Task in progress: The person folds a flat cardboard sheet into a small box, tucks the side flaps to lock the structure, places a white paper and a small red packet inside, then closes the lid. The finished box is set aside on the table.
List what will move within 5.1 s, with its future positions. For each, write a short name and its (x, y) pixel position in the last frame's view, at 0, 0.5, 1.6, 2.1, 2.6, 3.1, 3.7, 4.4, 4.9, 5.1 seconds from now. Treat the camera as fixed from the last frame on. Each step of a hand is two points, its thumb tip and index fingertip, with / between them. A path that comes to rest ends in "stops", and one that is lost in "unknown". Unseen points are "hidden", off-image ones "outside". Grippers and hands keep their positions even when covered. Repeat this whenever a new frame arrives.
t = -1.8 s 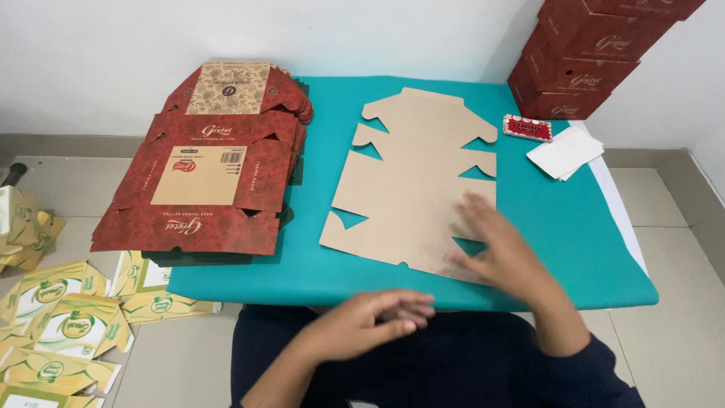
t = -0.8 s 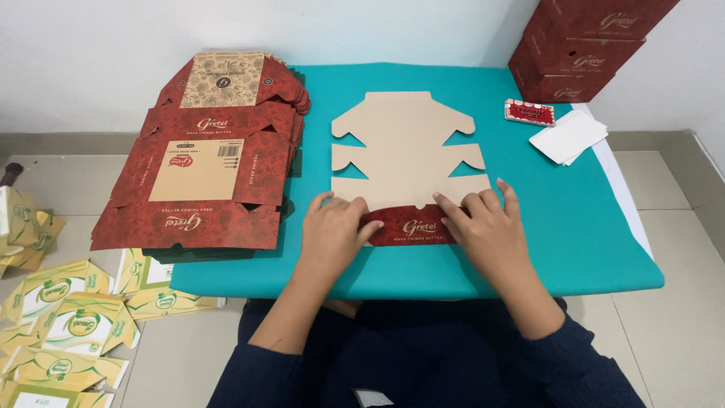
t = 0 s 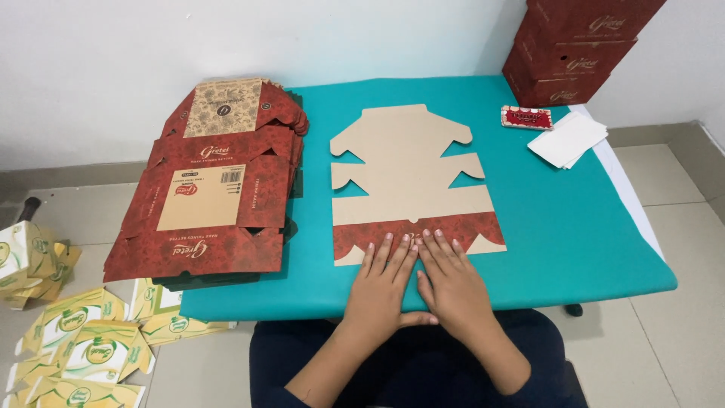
red and brown cardboard box sheet: (410, 185) (409, 182) (405, 183) (407, 184) (423, 204) (415, 204) (422, 206) stops
left hand: (437, 322)/(417, 246) (397, 318)/(376, 250) (373, 290)/(350, 240) (371, 294)/(336, 236) (378, 283)/(369, 253) (420, 290)/(405, 246) (420, 289)/(405, 246) (406, 277)/(402, 245) (419, 280)/(401, 244) (405, 274)/(393, 232)
right hand: (418, 273)/(417, 241) (441, 263)/(444, 231) (453, 271)/(455, 244) (441, 260)/(428, 232) (453, 193)/(430, 166) (431, 197)/(429, 165) (452, 266)/(454, 239) (408, 275)/(407, 246) (461, 269)/(459, 244) (461, 271)/(466, 235)

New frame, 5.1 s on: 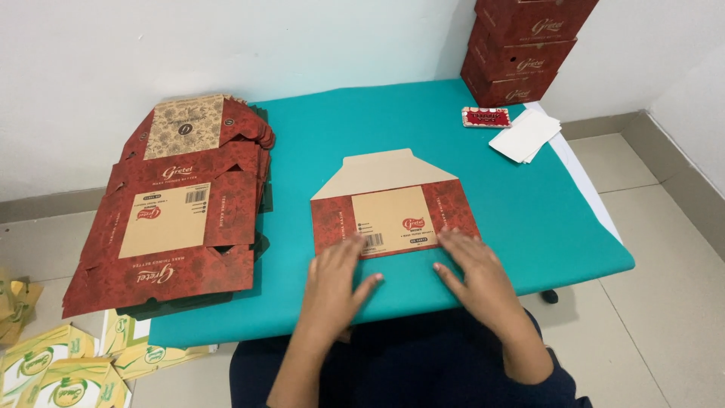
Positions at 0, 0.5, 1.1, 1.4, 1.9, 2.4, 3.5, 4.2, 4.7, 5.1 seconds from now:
red and brown cardboard box sheet: (393, 210) (393, 209) (412, 202) (396, 198) (401, 204) (401, 204) (400, 204) (406, 200) (527, 119) (414, 222)
left hand: (380, 276)/(365, 235) (352, 262)/(313, 223) (363, 249)/(327, 211) (354, 220)/(322, 192) (430, 310)/(391, 252) (428, 319)/(392, 253) (408, 321)/(377, 262) (410, 316)/(355, 254) (406, 310)/(360, 257) (368, 307)/(308, 279)
right hand: (435, 268)/(436, 233) (459, 254)/(481, 221) (505, 215)/(519, 198) (418, 251)/(409, 224) (401, 274)/(395, 244) (413, 278)/(410, 255) (411, 263)/(406, 255) (468, 189)/(463, 166) (560, 201)/(553, 191) (417, 293)/(398, 280)

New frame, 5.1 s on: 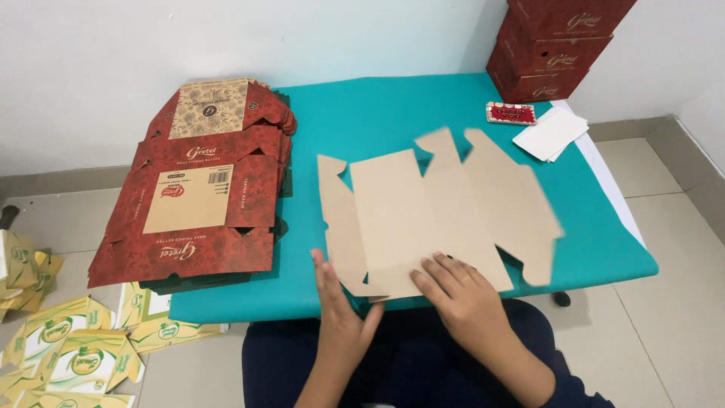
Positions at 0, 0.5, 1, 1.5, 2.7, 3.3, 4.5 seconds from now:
left hand: (383, 298)/(327, 266) (339, 285)/(350, 271) (354, 248)/(332, 225) (368, 286)/(355, 254) (382, 292)/(370, 253) (382, 289)/(375, 252) (390, 295)/(365, 252)
right hand: (433, 287)/(415, 272) (427, 311)/(423, 268) (378, 282)/(360, 260) (375, 276)/(365, 258) (425, 235)/(435, 211) (396, 266)/(392, 248) (416, 270)/(415, 247)

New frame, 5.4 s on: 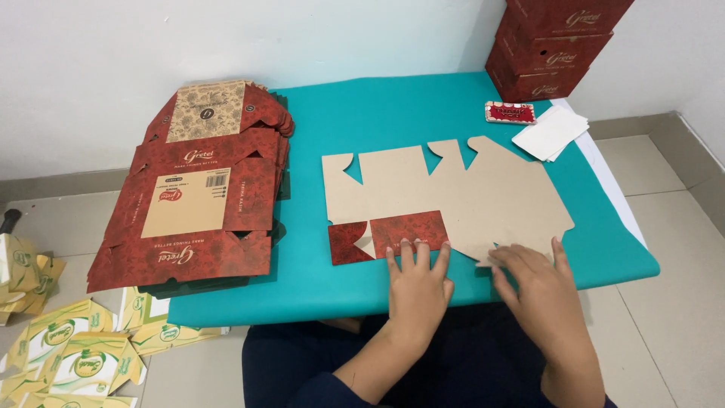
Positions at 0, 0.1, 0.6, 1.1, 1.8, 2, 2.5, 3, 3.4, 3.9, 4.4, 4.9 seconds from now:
left hand: (446, 279)/(446, 242) (446, 279)/(446, 242) (451, 278)/(454, 241) (452, 278)/(452, 243) (451, 277)/(453, 242) (450, 277)/(453, 242) (457, 281)/(444, 243) (522, 281)/(508, 242) (519, 281)/(510, 246) (516, 282)/(509, 246) (515, 285)/(508, 247) (520, 289)/(511, 249)
right hand: (494, 272)/(491, 256) (498, 250)/(494, 227) (473, 254)/(470, 232) (470, 263)/(461, 249) (509, 286)/(519, 244) (540, 276)/(539, 245) (522, 230)/(529, 223) (524, 246)/(522, 230) (521, 252)/(513, 236) (549, 239)/(540, 230) (551, 246)/(539, 234) (536, 238)/(537, 224)

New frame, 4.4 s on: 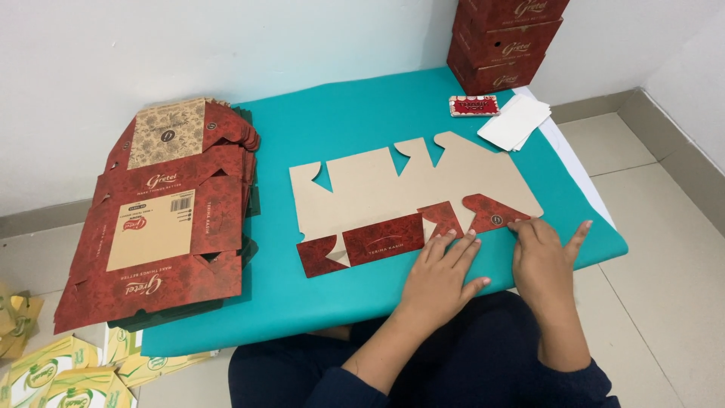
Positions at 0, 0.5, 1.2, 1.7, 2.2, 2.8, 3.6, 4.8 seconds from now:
red and brown cardboard box sheet: (412, 204) (415, 205) (403, 209) (391, 201) (369, 200) (367, 200) (368, 199) (381, 219)
left hand: (487, 279)/(478, 242) (492, 283)/(481, 244) (462, 305)/(456, 254) (383, 312)/(365, 272) (342, 294)/(337, 301) (366, 333)/(343, 297) (384, 328)/(372, 288) (389, 348)/(368, 320)
right hand: (521, 236)/(509, 225) (507, 229)/(507, 215) (524, 244)/(511, 234) (401, 299)/(403, 292) (373, 286)/(383, 282) (354, 315)/(348, 300) (383, 302)/(375, 292) (424, 288)/(418, 274)

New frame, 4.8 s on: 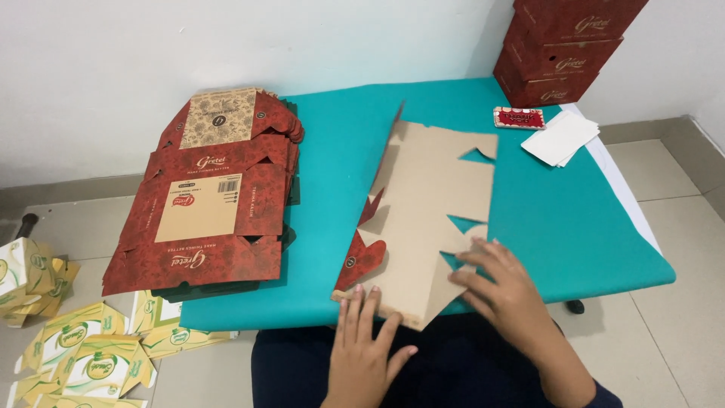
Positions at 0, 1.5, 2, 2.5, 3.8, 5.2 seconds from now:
red and brown cardboard box sheet: (421, 219) (464, 232) stops
left hand: (420, 347)/(400, 316) (353, 272)/(350, 267) (376, 301)/(370, 265) (383, 302)/(374, 268) (398, 294)/(388, 264) (422, 289)/(417, 256)
right hand: (459, 291)/(454, 277) (381, 276)/(383, 245) (387, 283)/(380, 261) (382, 287)/(377, 267) (418, 320)/(406, 277) (426, 282)/(422, 259)

